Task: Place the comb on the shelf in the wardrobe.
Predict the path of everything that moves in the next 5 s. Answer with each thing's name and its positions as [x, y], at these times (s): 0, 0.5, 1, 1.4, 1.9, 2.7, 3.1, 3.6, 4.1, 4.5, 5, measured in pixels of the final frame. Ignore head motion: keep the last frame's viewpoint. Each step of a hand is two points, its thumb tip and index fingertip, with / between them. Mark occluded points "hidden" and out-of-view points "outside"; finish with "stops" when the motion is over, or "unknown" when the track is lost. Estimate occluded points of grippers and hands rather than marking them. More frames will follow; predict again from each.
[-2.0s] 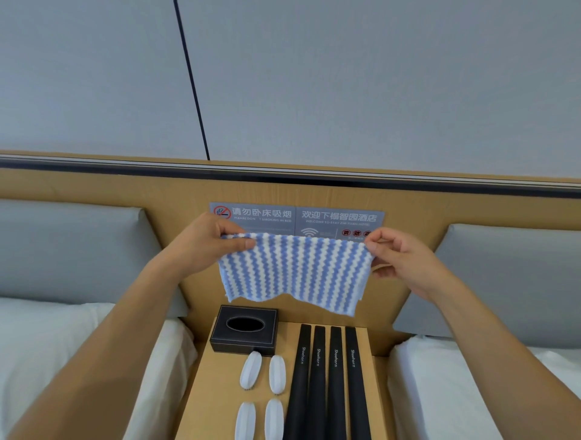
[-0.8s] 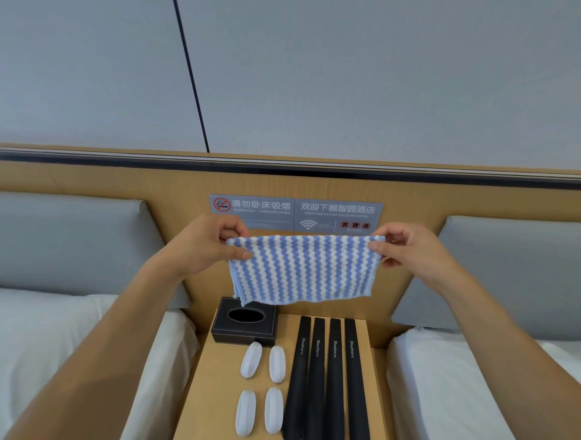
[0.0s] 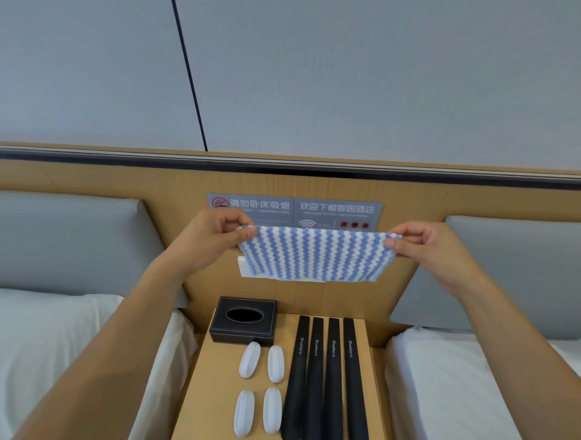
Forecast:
blue and white striped cloth: [316, 255] [322, 263] [319, 274] [295, 289] [240, 354] [213, 364] [220, 359] [214, 359] [214, 359] [214, 359] hidden
white oval brush: [250, 359] [250, 359] [250, 359] [250, 359] [250, 359] [250, 359] [250, 359] [254, 355] [266, 323] [323, 273] [471, 298]
white oval brush: [275, 364] [275, 364] [275, 364] [275, 364] [275, 364] [275, 364] [275, 364] [274, 363] [295, 332] [359, 287] [515, 335]
left hand: [254, 231]/[252, 236] [307, 232]/[300, 237] [311, 234]/[324, 239] [272, 272]/[280, 275] [223, 330]/[227, 340] [203, 369]/[196, 352] [221, 380]/[228, 356] [253, 349]/[247, 345] [268, 322]/[266, 318] [327, 272]/[323, 268] [482, 303]/[484, 291]
right hand: [385, 242]/[384, 241] [337, 238]/[340, 239] [319, 248]/[323, 238] [314, 260]/[308, 262] [256, 352]/[256, 345] [238, 358]/[239, 354] [273, 357]/[273, 352] [271, 358]/[284, 353] [297, 329]/[298, 323] [363, 282]/[360, 278] [520, 329]/[526, 324]

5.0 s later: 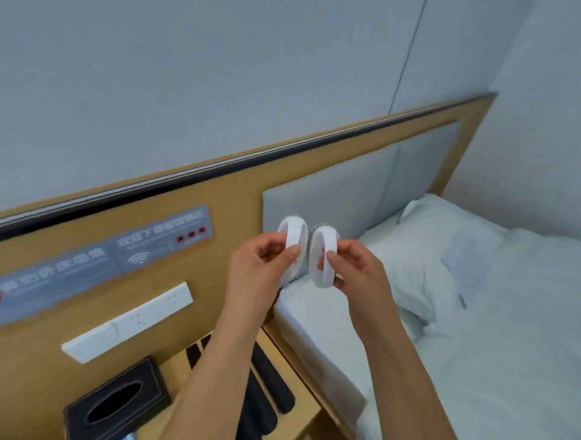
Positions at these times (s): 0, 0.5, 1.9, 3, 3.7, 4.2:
white oval brush: [292, 249] [486, 371] hidden hidden hidden hidden
white oval brush: [323, 257] [537, 411] hidden hidden hidden hidden
left hand: [299, 248]/[296, 239] [495, 375]/[503, 370] unknown
right hand: [324, 251]/[326, 246] [548, 422]/[539, 406] unknown

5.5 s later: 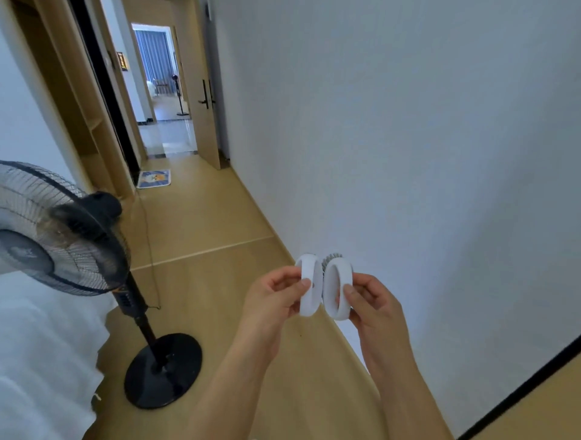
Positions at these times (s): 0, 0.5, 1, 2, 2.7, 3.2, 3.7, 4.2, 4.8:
white oval brush: [310, 285] [270, 181] [244, 151] [214, 110] [187, 102] [176, 97] [151, 92] [123, 94] [93, 88]
white oval brush: [338, 288] [287, 186] [256, 155] [223, 117] [193, 110] [181, 105] [156, 98] [126, 100] [92, 95]
left hand: [306, 282]/[310, 273] [270, 182]/[271, 177] [243, 154]/[243, 151] [214, 115]/[214, 110] [186, 108]/[186, 105] [174, 103]/[174, 101] [150, 97]/[149, 95] [121, 101]/[119, 99] [89, 97]/[85, 95]
right hand: [345, 289]/[341, 280] [289, 187]/[286, 179] [257, 154]/[256, 151] [224, 118]/[222, 115] [195, 111]/[193, 108] [183, 106]/[180, 104] [158, 99]/[156, 97] [128, 102]/[125, 99] [91, 98]/[87, 95]

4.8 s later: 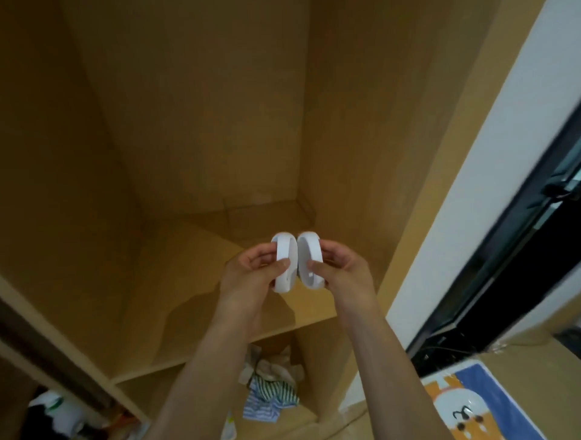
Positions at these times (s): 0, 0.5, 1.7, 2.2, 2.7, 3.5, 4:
white oval brush: [285, 261] [268, 183] hidden [271, 174] [271, 174] [279, 189] [279, 191]
white oval brush: [310, 259] [294, 197] [287, 202] [295, 202] stops
left hand: [290, 260]/[283, 247] [273, 186]/[269, 180] [287, 203]/[284, 190] [292, 204]/[288, 187] [279, 197]/[275, 191] [274, 211]/[277, 191] [276, 200]/[276, 186]
right hand: [306, 264]/[310, 243] [290, 187]/[294, 180] [303, 204]/[298, 201] [312, 236]/[306, 229] [303, 229]/[301, 220] [303, 221]/[297, 213] [306, 222]/[300, 213]

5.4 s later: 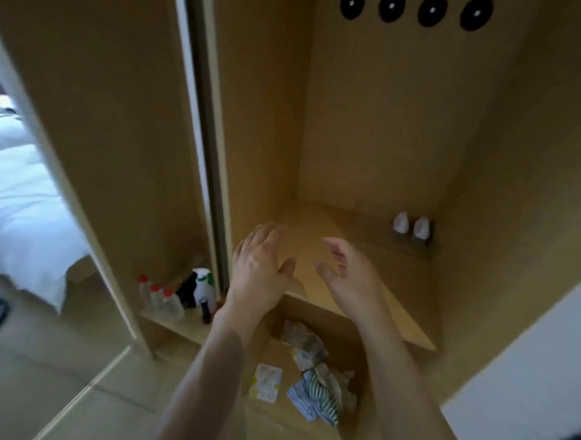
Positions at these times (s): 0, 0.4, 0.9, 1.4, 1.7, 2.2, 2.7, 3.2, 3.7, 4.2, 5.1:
left hand: [293, 257]/[286, 222] [71, 291]/[52, 248] outside outside outside outside outside outside outside outside outside
right hand: [314, 257]/[318, 236] [99, 288]/[111, 257] outside outside outside outside outside outside outside outside outside

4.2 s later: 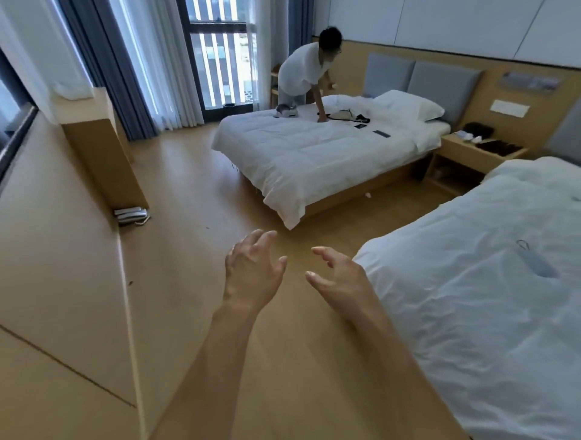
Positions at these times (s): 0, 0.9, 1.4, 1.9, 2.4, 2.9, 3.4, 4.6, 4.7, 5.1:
left hand: [284, 255]/[273, 230] [315, 142]/[311, 133] [355, 118]/[357, 112] [383, 114]/[386, 108] [416, 97]/[418, 92] [448, 102]/[451, 97] [461, 98]/[463, 95] [477, 121]/[476, 122] [475, 125]/[473, 126] [471, 134]/[467, 137]
right hand: [304, 270]/[312, 244] [324, 150]/[328, 143] [358, 125]/[367, 121] [386, 118]/[396, 116] [417, 104]/[425, 101] [447, 106]/[455, 104] [462, 101]/[470, 99] [481, 122]/[483, 127] [481, 125]/[483, 130] [476, 133]/[481, 140]

